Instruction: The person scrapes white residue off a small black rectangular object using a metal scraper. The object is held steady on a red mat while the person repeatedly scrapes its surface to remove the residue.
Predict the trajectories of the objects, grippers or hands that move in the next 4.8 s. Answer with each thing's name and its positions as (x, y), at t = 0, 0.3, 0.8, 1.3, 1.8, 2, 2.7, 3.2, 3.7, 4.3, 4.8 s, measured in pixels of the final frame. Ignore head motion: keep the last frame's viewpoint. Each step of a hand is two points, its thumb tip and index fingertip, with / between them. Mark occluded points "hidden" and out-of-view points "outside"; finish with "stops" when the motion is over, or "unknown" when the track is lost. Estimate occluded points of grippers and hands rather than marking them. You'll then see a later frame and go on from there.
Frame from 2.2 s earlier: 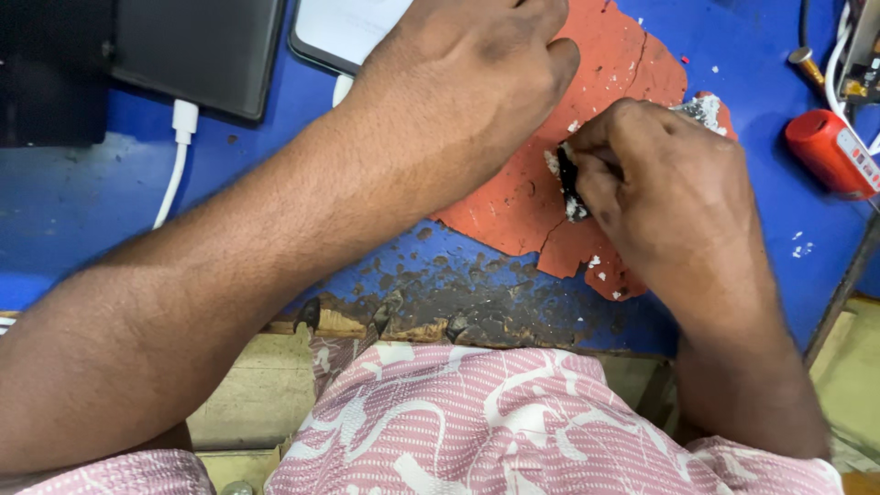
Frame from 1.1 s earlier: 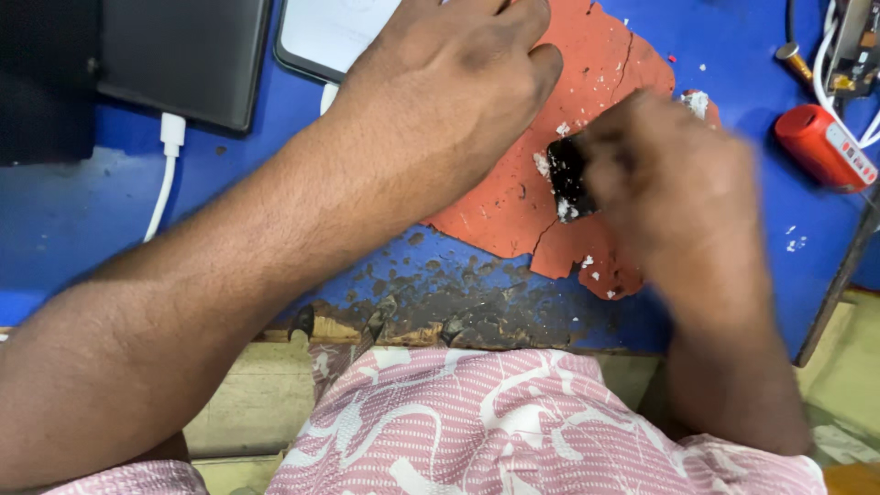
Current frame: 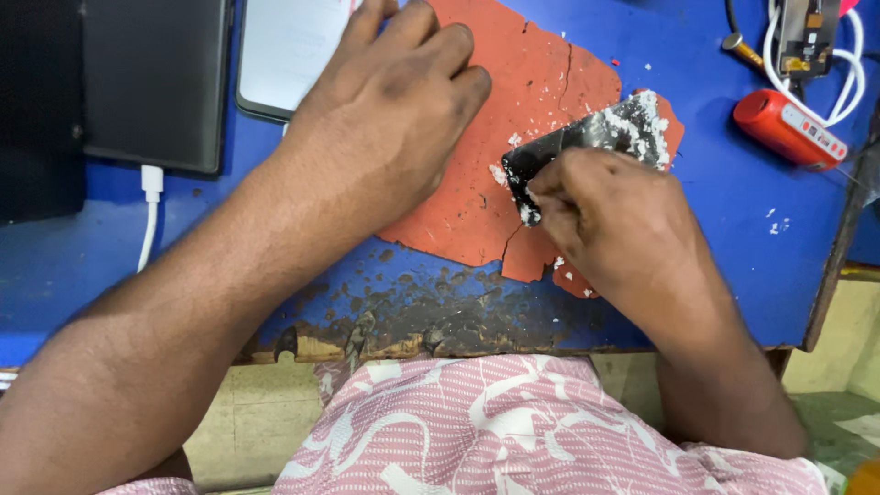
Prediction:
black phone screen panel: (583, 142) (583, 142) (583, 142) (583, 142) (583, 142) (583, 142) (583, 142) (615, 133) (615, 130) (611, 131) (598, 142)
metal scraper: hidden hidden hidden hidden hidden hidden (586, 194) (637, 172) (638, 176) (648, 168) (639, 173)
left hand: (437, 113)/(448, 104) (442, 114)/(447, 108) (446, 116)/(452, 102) (446, 115)/(452, 105) (453, 110)/(458, 100) (449, 114)/(455, 103) (444, 114)/(447, 107) (497, 194)/(522, 165) (501, 195)/(524, 164) (497, 179)/(492, 157) (496, 196)/(525, 156)
right hand: (557, 201)/(565, 183) (563, 194)/(569, 179) (578, 188)/(582, 169) (572, 156)/(578, 137) (556, 162)/(561, 136) (546, 173)/(549, 154) (575, 197)/(582, 176) (612, 182)/(629, 161) (613, 180)/(631, 164) (621, 173)/(636, 151) (612, 177)/(632, 161)

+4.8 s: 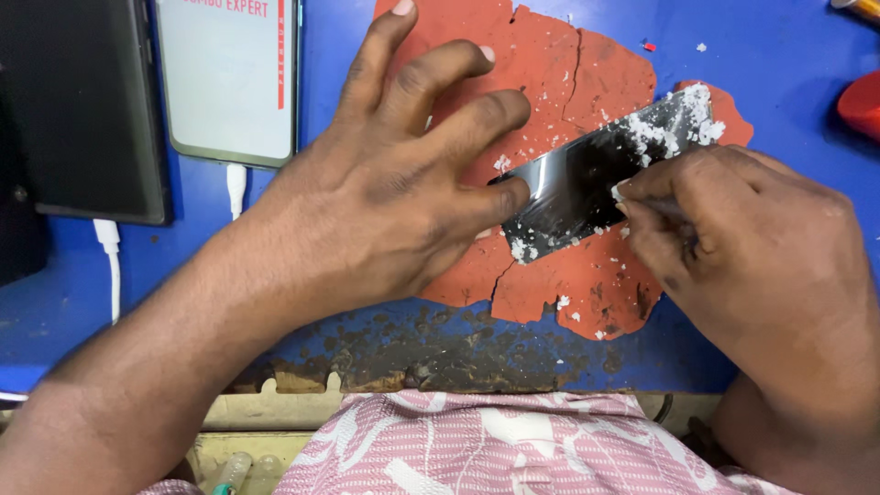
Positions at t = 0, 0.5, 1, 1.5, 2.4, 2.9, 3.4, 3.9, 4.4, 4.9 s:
black phone screen panel: (605, 168) (586, 177) stops
metal scraper: (661, 206) (674, 207) (688, 208) hidden hidden (618, 229) (616, 227) (610, 232) (605, 237) (631, 235)
left hand: (474, 234)/(507, 188) (479, 189)/(491, 156) (428, 163)/(422, 146) (448, 173)/(429, 149) (451, 170)/(432, 145) (451, 175)/(423, 156) (453, 176)/(431, 149) stops
right hand: (626, 207)/(651, 191) (612, 237)/(623, 223) (641, 198)/(658, 189) (650, 203)/(672, 195) (609, 218)/(605, 205) (579, 220)/(597, 208) (569, 229)/(590, 208) (564, 240)/(586, 225) (574, 239)/(586, 222) (586, 231)/(599, 212)

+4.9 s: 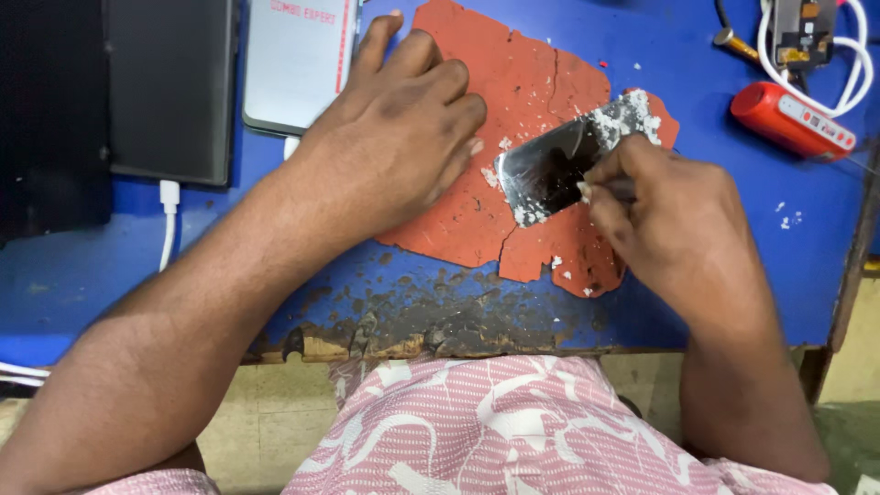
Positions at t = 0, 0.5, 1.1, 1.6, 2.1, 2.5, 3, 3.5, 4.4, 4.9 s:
left hand: (471, 149)/(456, 128) (471, 149)/(454, 128) (474, 152)/(453, 131) (472, 151)/(451, 130) (474, 152)/(451, 131) (472, 152)/(454, 127) (469, 151)/(452, 129) (469, 140)/(449, 127) (455, 121)/(449, 109) (454, 124)/(450, 109)
right hand: (579, 191)/(589, 175) (579, 211)/(590, 196) (577, 203)/(574, 196) (566, 227)/(570, 217) (549, 239)/(565, 229) (570, 219)/(576, 208) (556, 225)/(563, 214) (546, 208)/(546, 190) (530, 201)/(511, 180) (537, 219)/(523, 195)

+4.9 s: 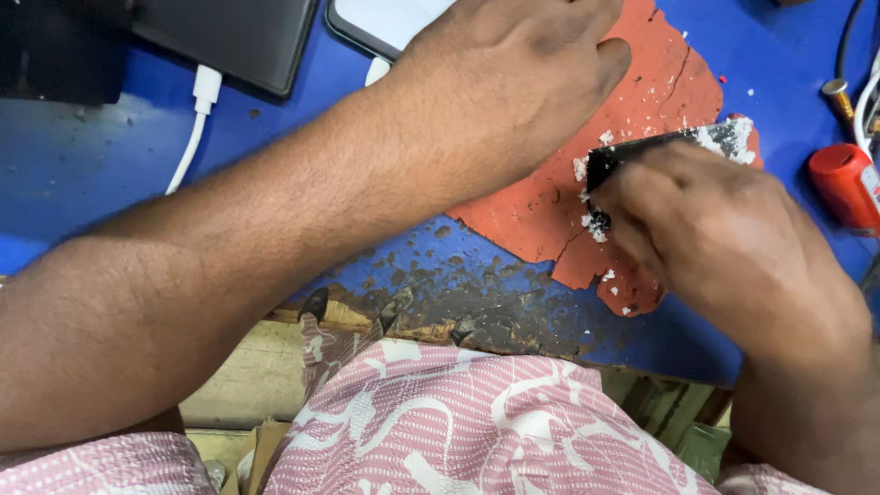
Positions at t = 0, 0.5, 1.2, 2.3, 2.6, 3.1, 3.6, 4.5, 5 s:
left hand: (563, 93)/(565, 74) (561, 89)/(563, 78) (560, 92)/(561, 82) (556, 98)/(554, 83) (553, 104)/(557, 85) (560, 99)/(561, 80) (560, 99)/(563, 81) (555, 99)/(555, 83) (553, 100)/(551, 85)
right hand: (613, 224)/(610, 195) (629, 216)/(630, 196) (615, 256)/(629, 248) (621, 260)/(628, 252) (626, 273)/(634, 260) (622, 276)/(627, 257) (625, 282)/(618, 254) (626, 228)/(636, 221) (625, 220)/(638, 215)

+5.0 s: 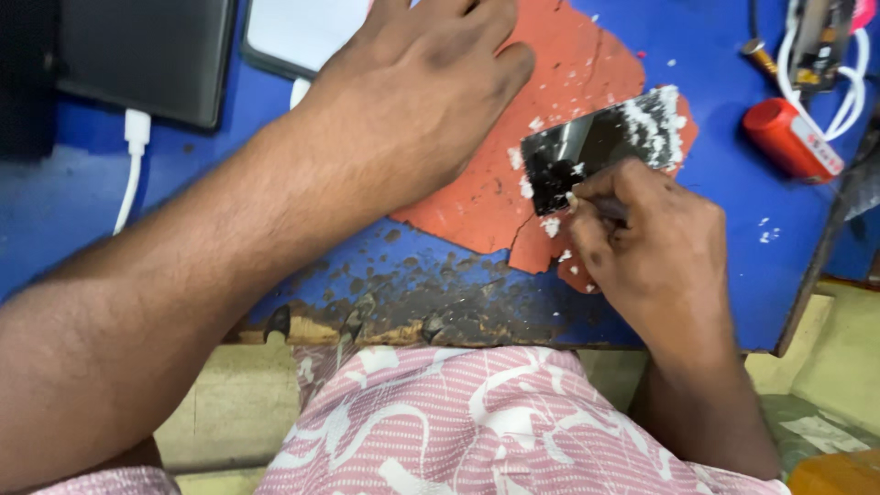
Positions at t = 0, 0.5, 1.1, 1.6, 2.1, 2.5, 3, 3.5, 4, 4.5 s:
metal scraper: (606, 208) (600, 206) (581, 221) (575, 226) (576, 224) (585, 220) (624, 190) (661, 140) (620, 145) (786, 159)
left hand: (479, 98)/(475, 85) (482, 96)/(482, 73) (469, 96)/(475, 81) (478, 100)/(475, 80) (479, 100)/(477, 80) (476, 99)/(474, 79) (478, 99)/(474, 83) (479, 93)/(477, 81) (475, 98)/(477, 86) (535, 146)/(542, 104)
right hand: (573, 203)/(584, 196) (570, 198)/(581, 194) (564, 216)/(573, 205) (552, 218)/(568, 204) (552, 218)/(568, 203) (564, 220)/(573, 210) (591, 180)/(607, 167) (626, 138)/(644, 130) (601, 144)/(613, 130) (746, 148)/(768, 138)

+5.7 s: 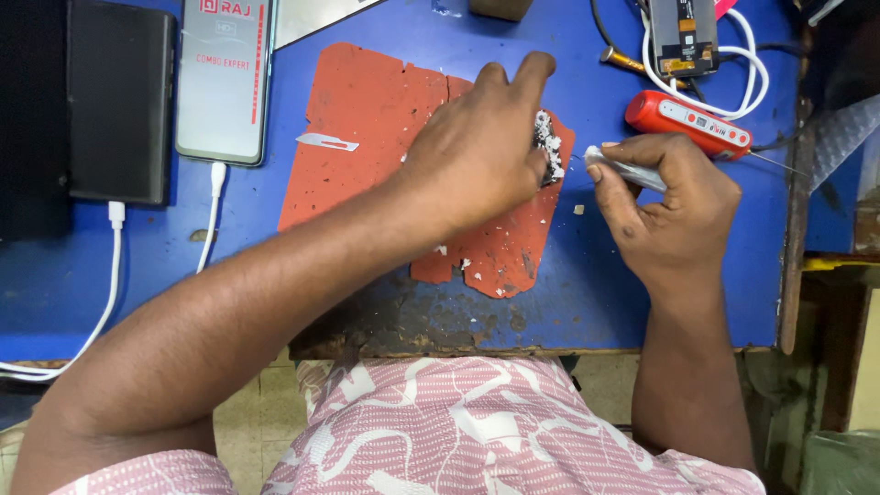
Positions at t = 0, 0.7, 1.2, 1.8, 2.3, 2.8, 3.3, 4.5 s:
black phone screen panel: (545, 148) (466, 152) (491, 208) stops
metal scraper: (628, 169) (629, 171) (614, 174) (548, 179) (498, 183) (499, 180) hidden (496, 184)
left hand: (531, 156)/(539, 63) (437, 161)/(412, 81) (380, 186)/(378, 143) (398, 115)/(393, 96) unknown
right hand: (596, 160)/(619, 159) (601, 162)/(621, 162) (589, 175)/(604, 163) (500, 206)/(498, 202) (491, 190)/(484, 175) (485, 179)/(482, 169) (504, 178)/(503, 165) (493, 192)/(490, 176)

